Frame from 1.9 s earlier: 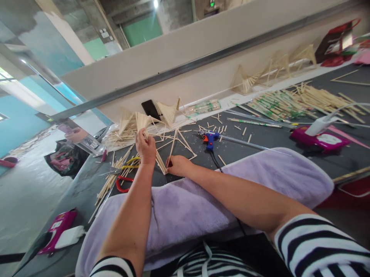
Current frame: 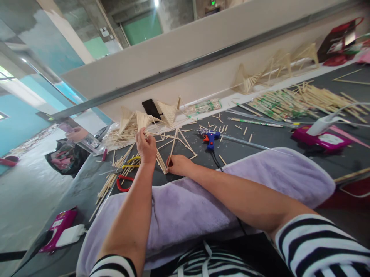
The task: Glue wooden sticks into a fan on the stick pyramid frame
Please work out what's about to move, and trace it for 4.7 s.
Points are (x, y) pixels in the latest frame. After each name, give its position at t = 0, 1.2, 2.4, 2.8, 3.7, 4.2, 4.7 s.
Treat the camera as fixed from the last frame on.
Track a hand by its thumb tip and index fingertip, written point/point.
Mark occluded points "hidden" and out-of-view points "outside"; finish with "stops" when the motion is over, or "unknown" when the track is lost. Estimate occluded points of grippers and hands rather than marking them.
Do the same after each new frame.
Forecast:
left hand: (150, 137)/(146, 128) (148, 131)/(149, 130) (149, 135)/(146, 136) (159, 155)/(159, 155) (165, 161)/(164, 162) (156, 161)/(155, 163) (156, 155)/(157, 159)

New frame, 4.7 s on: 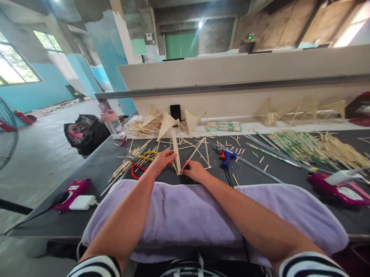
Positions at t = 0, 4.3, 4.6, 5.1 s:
long thin wooden stick: hidden (109, 161) (130, 153) (154, 146)
left hand: (178, 154)/(176, 158) (100, 162)/(98, 163) (134, 155)/(133, 155) (158, 151)/(157, 151)
right hand: (182, 172)/(182, 169) (184, 173)/(182, 170) (184, 173)/(182, 170) (189, 167)/(188, 170)

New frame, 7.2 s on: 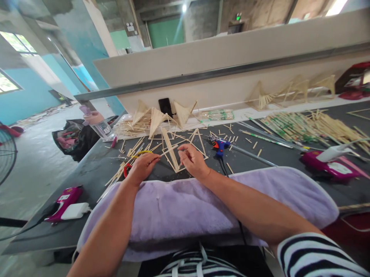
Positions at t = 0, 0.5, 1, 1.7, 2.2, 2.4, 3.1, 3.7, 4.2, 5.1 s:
long thin wooden stick: (162, 155) (155, 154) (142, 146) (170, 142) (171, 146) (162, 143) (166, 150) (174, 146) (176, 145) (172, 150)
left hand: (158, 159)/(161, 157) (158, 153)/(157, 154) (146, 146)/(146, 149) (174, 147)/(173, 151) (173, 148)/(173, 151) (166, 145)/(166, 149) (166, 146)/(164, 154) (177, 154)/(174, 157) (177, 154)/(174, 157) (160, 144)/(161, 144)
right hand: (180, 154)/(178, 151) (187, 159)/(192, 163) (186, 157)/(192, 162) (177, 163)/(178, 165) (180, 158)/(185, 163) (185, 165)/(192, 169) (181, 167)/(176, 165) (179, 167)/(181, 170) (179, 171)/(182, 173) (178, 170)/(181, 174)

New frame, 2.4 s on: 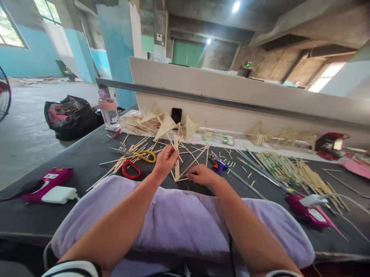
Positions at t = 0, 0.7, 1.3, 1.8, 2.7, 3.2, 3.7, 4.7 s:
long thin wooden stick: (175, 148) (176, 155) (183, 154) (185, 153) (178, 157) stops
left hand: (179, 151)/(176, 155) (177, 152)/(172, 158) (184, 163)/(181, 164) (185, 162)/(181, 164) (169, 149)/(170, 149) (180, 154)/(178, 158) stops
right hand: (188, 175)/(193, 181) (181, 176)/(177, 173) (181, 176)/(183, 179) (180, 179)/(183, 182) (180, 178)/(181, 183) (181, 178)/(183, 182) (178, 178)/(179, 182) (177, 178)/(175, 178)

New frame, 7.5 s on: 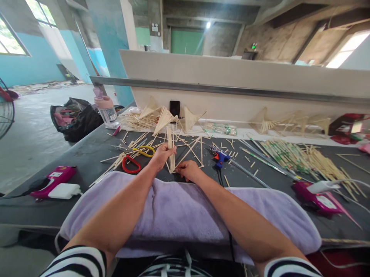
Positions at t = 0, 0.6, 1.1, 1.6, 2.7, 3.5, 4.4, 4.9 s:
long thin wooden stick: (173, 148) (173, 148) (173, 148) (173, 148) (187, 131) (194, 134) (185, 134) (188, 119)
left hand: (177, 148)/(175, 151) (176, 148)/(175, 149) (178, 146)/(175, 143) (178, 147)/(174, 143) (176, 149)/(175, 146) (172, 149)/(173, 144) (160, 138)/(164, 132) (175, 147)/(177, 141)
right hand: (176, 170)/(174, 171) (173, 168)/(174, 172) (175, 167)/(174, 171) (176, 169)/(174, 170) (187, 157)/(186, 159) (199, 146)/(198, 150) (201, 137)/(204, 143) (193, 108)/(190, 116)

